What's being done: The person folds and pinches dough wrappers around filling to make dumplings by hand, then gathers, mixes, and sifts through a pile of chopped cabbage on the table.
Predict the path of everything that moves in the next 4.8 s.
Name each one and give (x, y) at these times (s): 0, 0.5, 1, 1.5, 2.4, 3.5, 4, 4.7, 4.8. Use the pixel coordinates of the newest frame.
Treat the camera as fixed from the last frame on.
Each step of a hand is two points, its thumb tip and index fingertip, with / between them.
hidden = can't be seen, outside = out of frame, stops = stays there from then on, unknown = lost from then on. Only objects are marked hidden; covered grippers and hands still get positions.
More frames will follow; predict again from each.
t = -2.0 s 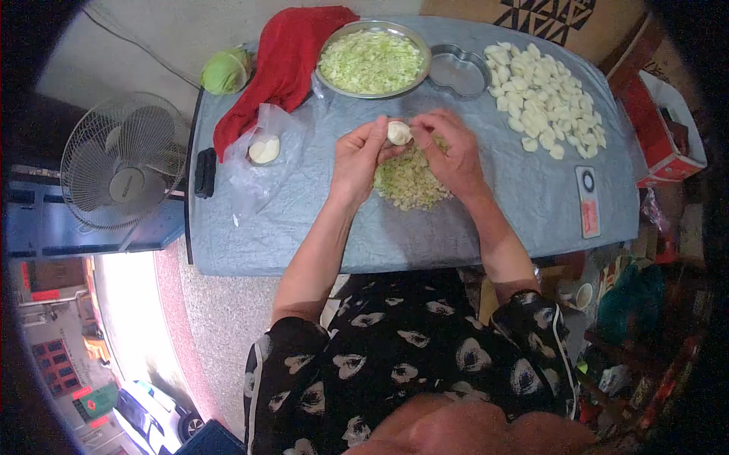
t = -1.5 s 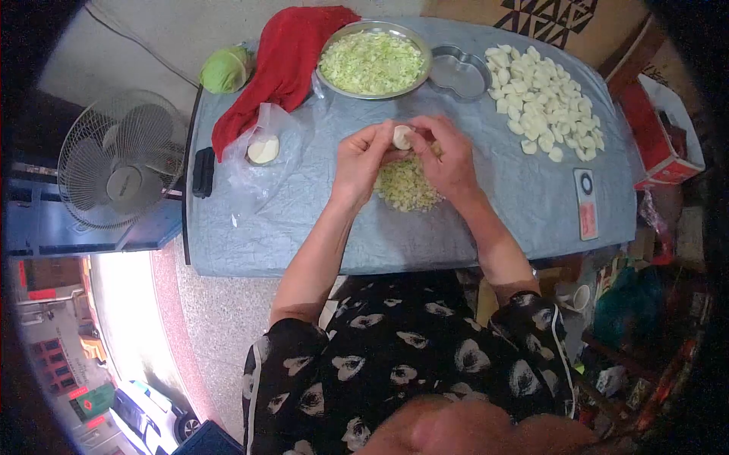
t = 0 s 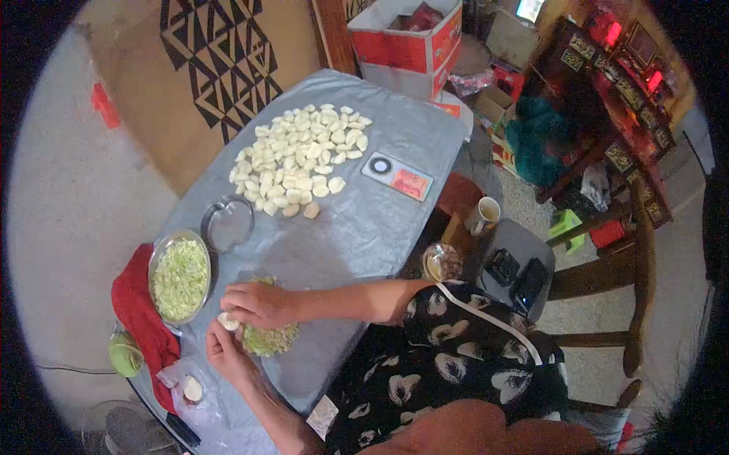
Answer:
white dumpling: (228, 322) (233, 322) (237, 324) (239, 324) (238, 319) (236, 317) (284, 211) hidden hidden
left hand: (214, 324)/(222, 321) (218, 325)/(224, 323) (222, 323)/(229, 323) (223, 323)/(232, 323) (226, 322)/(229, 323) (229, 320)/(229, 313) (213, 323)/(214, 318) (222, 320)/(230, 306) (212, 325)/(223, 308)
right hand: (232, 315)/(233, 311) (234, 316)/(233, 313) (231, 320)/(229, 315) (232, 318)/(233, 314) (232, 312)/(232, 310) (232, 309)/(231, 305) (280, 181)/(276, 186) (241, 294)/(239, 296) (243, 297)/(239, 298)

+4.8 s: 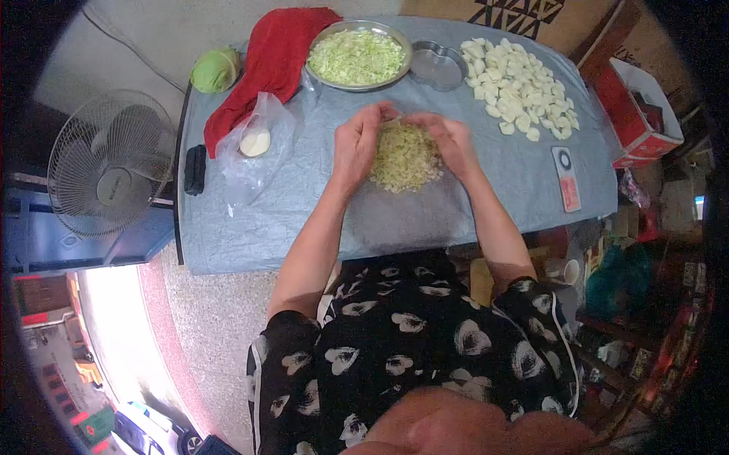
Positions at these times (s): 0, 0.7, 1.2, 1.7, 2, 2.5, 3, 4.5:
left hand: (374, 108)/(389, 108) (356, 110)/(356, 103) (367, 112)/(364, 107) (384, 106)/(388, 106) (386, 117)/(386, 115) (384, 111)/(389, 109) (389, 116)/(392, 113) (385, 120)/(378, 111)
right hand: (427, 119)/(411, 116) (412, 128)/(401, 109) (405, 106)/(399, 109) (400, 110)/(398, 102) (400, 117)/(401, 112) (404, 116)/(407, 112) (397, 119)/(398, 113) (398, 127)/(401, 120)

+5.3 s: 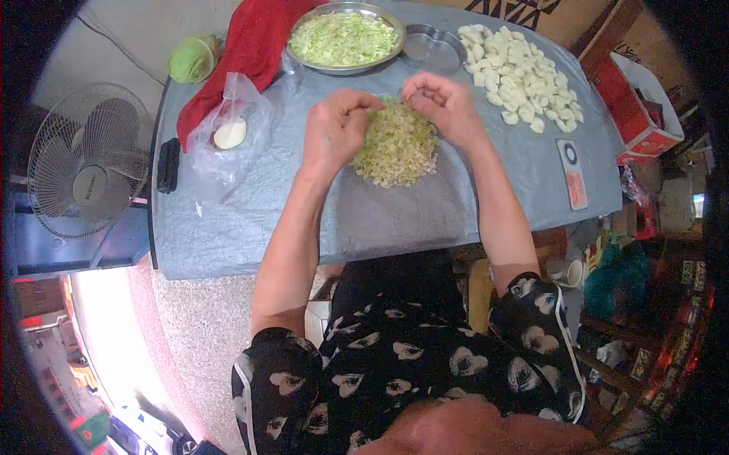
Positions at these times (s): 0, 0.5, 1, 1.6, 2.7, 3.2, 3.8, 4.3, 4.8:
left hand: (366, 114)/(377, 99) (360, 115)/(354, 106) (341, 106)/(340, 102) (369, 133)/(373, 115) (382, 113)/(378, 106) (386, 116)/(388, 105) (391, 115)/(389, 109) (391, 112)/(394, 102) (390, 121)/(390, 112)
right hand: (410, 97)/(405, 94) (410, 120)/(409, 107) (409, 99)/(405, 90) (409, 103)/(405, 96) (396, 111)/(396, 108) (404, 113)/(400, 108) (396, 114)/(395, 115) stops

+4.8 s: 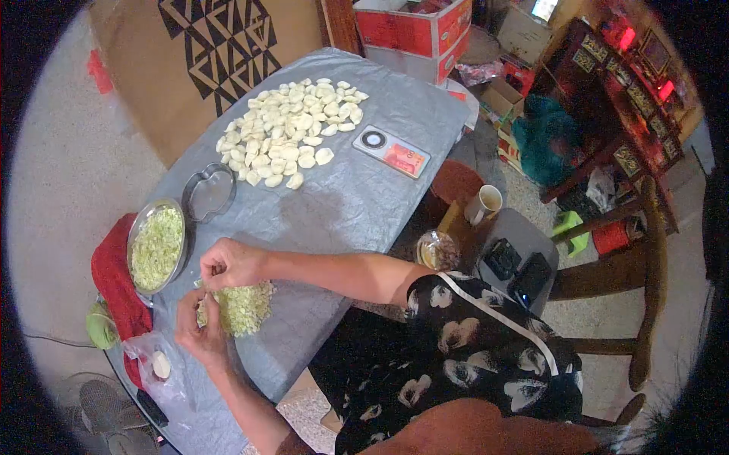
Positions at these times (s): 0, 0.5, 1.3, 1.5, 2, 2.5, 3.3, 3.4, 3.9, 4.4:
left hand: (208, 299)/(202, 294) (211, 298)/(205, 295) (205, 298)/(199, 298) (206, 298)/(200, 297) (207, 301)/(201, 303) (208, 301)/(203, 303) (202, 298)/(201, 299) (202, 296)/(201, 294) (185, 320)/(183, 308) (205, 344)/(199, 338)
right hand: (210, 288)/(212, 285) (214, 292)/(214, 288) (208, 291)/(210, 288) (209, 293)/(209, 288) (209, 296)/(210, 294) (209, 302)/(211, 300) (206, 294)/(207, 294) (207, 289)/(206, 286) (208, 264)/(207, 268) (206, 240)/(207, 250)

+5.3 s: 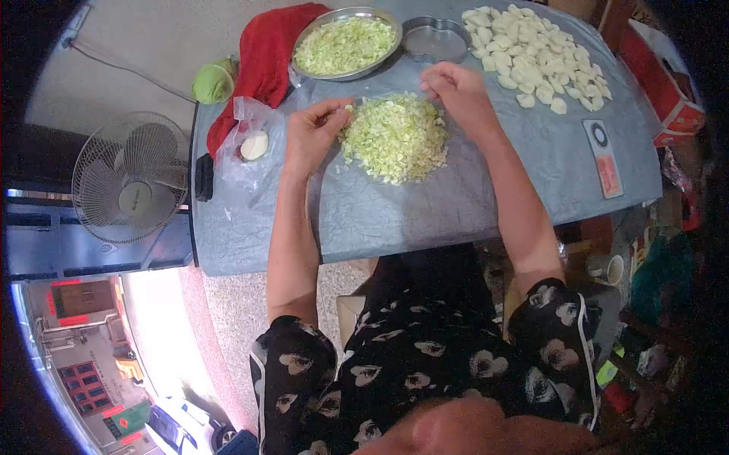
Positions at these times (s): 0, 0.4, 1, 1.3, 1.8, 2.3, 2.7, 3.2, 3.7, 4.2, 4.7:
pile of chopped cabbage: (394, 138) (396, 143) (401, 137) (399, 138) (383, 150) (383, 150) (383, 150) (383, 150) (381, 145) (378, 143) (390, 140)
left hand: (348, 112)/(350, 103) (352, 122)/(359, 110) (364, 130)/(364, 120) (387, 146)/(386, 135) (376, 117)/(379, 114) (372, 120)/(373, 117) (370, 118)/(369, 111) (370, 126)/(359, 115) (354, 119)/(356, 109) (348, 131)/(357, 120) (374, 141)/(370, 132)
right hand: (428, 76)/(423, 80) (404, 108)/(394, 104) (442, 117)/(443, 115) (434, 126)/(430, 118) (392, 114)/(389, 103) (388, 120)/(388, 111) (385, 118)/(385, 111) (380, 128)/(374, 116) (394, 112)/(393, 107) (399, 132)/(389, 126) (414, 130)/(416, 126)

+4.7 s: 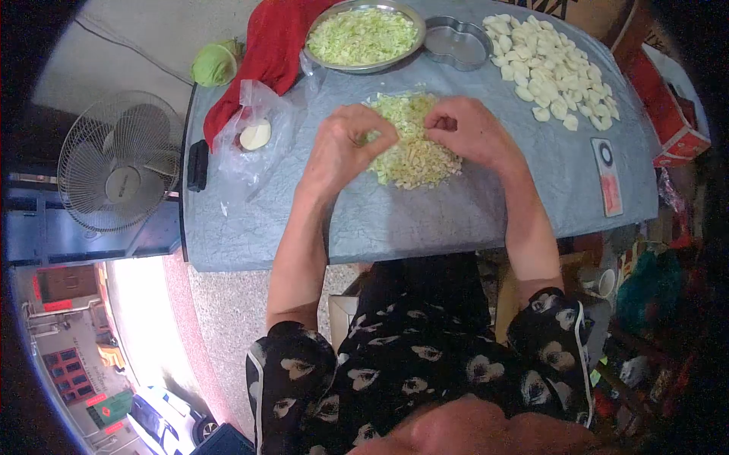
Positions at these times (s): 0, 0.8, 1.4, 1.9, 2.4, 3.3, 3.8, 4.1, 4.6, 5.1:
pile of chopped cabbage: (412, 143) (402, 134) (404, 134) (402, 130) (402, 154) stops
left hand: (392, 142)/(388, 131) (365, 108)/(367, 107) (368, 113)/(366, 107) (368, 108)/(366, 106) (382, 108)/(391, 113) (389, 119)/(392, 112) (391, 121)/(392, 111) (388, 121)/(386, 114) (380, 120)/(380, 117) (376, 120)/(374, 121)
right hand: (433, 133)/(435, 129) (390, 187)/(375, 172) (384, 188)/(367, 183) (390, 180)/(390, 174) (401, 120)/(399, 112) (404, 117)/(400, 111) (406, 117)/(402, 111) (405, 120)/(401, 112) (398, 127)/(397, 112) (402, 132)/(402, 123)

